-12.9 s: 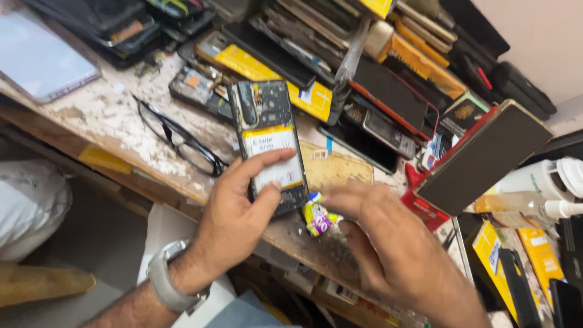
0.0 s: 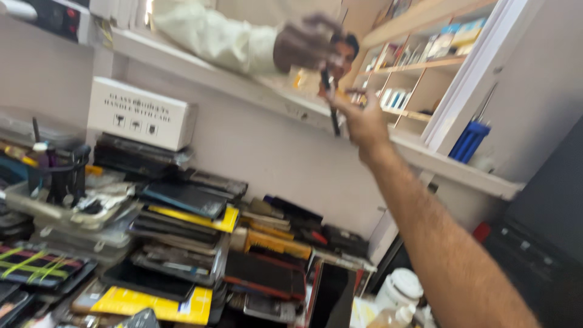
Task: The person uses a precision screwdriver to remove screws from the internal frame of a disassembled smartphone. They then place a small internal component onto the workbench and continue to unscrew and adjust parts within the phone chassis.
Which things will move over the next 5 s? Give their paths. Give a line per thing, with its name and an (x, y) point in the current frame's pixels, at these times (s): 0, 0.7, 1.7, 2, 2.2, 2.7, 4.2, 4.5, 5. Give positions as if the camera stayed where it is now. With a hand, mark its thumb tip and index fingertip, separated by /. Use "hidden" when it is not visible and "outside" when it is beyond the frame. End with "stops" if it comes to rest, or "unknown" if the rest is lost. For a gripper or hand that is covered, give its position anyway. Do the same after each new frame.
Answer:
gray precision screwdriver: (331, 102) outside outside outside outside outside outside outside outside
right hand: (332, 98)/(348, 92) outside outside outside outside/(279, 326) outside outside outside outside

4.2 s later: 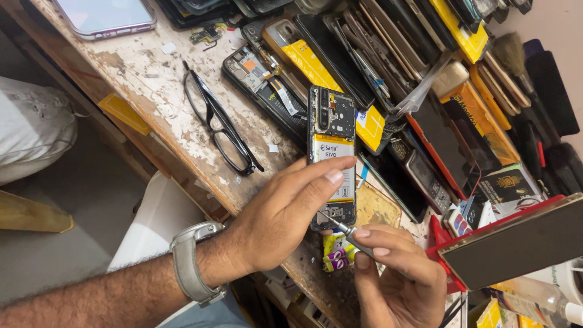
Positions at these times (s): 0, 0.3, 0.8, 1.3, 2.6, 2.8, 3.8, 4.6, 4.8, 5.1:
opened smartphone with exposed battery: (332, 157) (334, 157) (338, 160) (336, 160) (315, 149) (301, 140) (294, 138) stops
gray precision screwdriver: (366, 246) (368, 248) (351, 236) (354, 241) (421, 237) (403, 220) hidden (389, 230) (386, 227) (392, 227)
left hand: (330, 175)/(351, 162) (334, 179)/(353, 165) (334, 188)/(353, 165) (334, 188)/(353, 163) (319, 189)/(337, 153) (309, 186)/(326, 150) (300, 183)/(314, 147) stops
right hand: (357, 253)/(385, 251) (359, 253)/(385, 252) (355, 253)/(363, 227) (351, 247)/(358, 213) (398, 234)/(430, 224) (394, 215)/(413, 209) (351, 265)/(354, 234) (375, 250)/(354, 218) (368, 244)/(353, 214) (416, 229)/(409, 203)

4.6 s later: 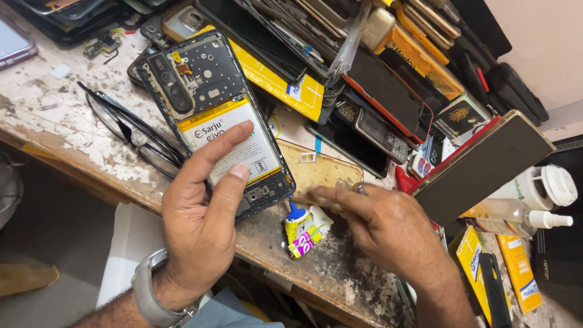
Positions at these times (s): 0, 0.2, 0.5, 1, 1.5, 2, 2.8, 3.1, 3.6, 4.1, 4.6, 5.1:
opened smartphone with exposed battery: (219, 125) (219, 126) (217, 126) (221, 128) (242, 130) (259, 140) (262, 141) (263, 141) (260, 132) (263, 132) stops
gray precision screwdriver: (351, 190) (348, 187) (352, 186) (360, 184) (400, 183) (365, 191) (356, 198) (356, 199) (374, 234) (348, 223) (322, 231) (301, 230)
left hand: (240, 171)/(244, 131) (240, 171)/(245, 130) (241, 171)/(244, 131) (245, 170)/(250, 132) (261, 166)/(273, 142) (285, 175)/(290, 162) (282, 174)/(287, 167) (282, 174)/(290, 166) (269, 183)/(285, 130) (264, 174)/(285, 129) stops
right hand: (343, 212)/(316, 188) (336, 208)/(314, 184) (375, 182)/(363, 158) (351, 189)/(365, 161) (389, 189)/(422, 160) (352, 198)/(395, 172) (339, 204)/(381, 178) (342, 206)/(384, 180) (357, 235)/(399, 214) (341, 231)/(366, 208) (320, 238)/(335, 216) (304, 240)/(308, 217)

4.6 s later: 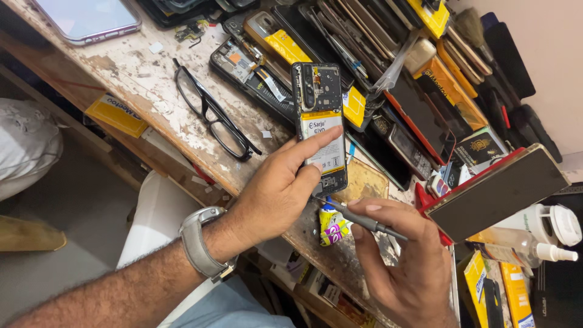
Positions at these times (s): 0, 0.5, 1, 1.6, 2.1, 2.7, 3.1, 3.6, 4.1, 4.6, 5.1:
opened smartphone with exposed battery: (320, 129) (321, 128) (320, 127) (318, 127) (315, 125) (314, 123) (313, 123) (282, 115) (287, 118) (321, 139) (324, 143)
gray precision screwdriver: (363, 220) (346, 216) (339, 206) (342, 203) (334, 204) (334, 209) (338, 210) (400, 184) (384, 186) (425, 196) (401, 197)
left hand: (315, 165)/(338, 131) (316, 167)/(339, 133) (313, 165)/(335, 129) (312, 165)/(334, 127) (312, 164)/(332, 125) (309, 163)/(331, 125) (310, 162)/(330, 125) (291, 162)/(303, 116) (305, 157)/(312, 128) (338, 173)/(342, 159) (342, 178)/(342, 170)
right hand: (356, 228)/(379, 208) (345, 227)/(358, 204) (344, 226)/(342, 198) (338, 224)/(338, 195) (340, 217)/(344, 193) (332, 218)/(341, 193) (331, 221)/(342, 194) (391, 180)/(407, 172) (377, 185)/(390, 179) (415, 198)/(449, 190) (395, 201)/(427, 191)

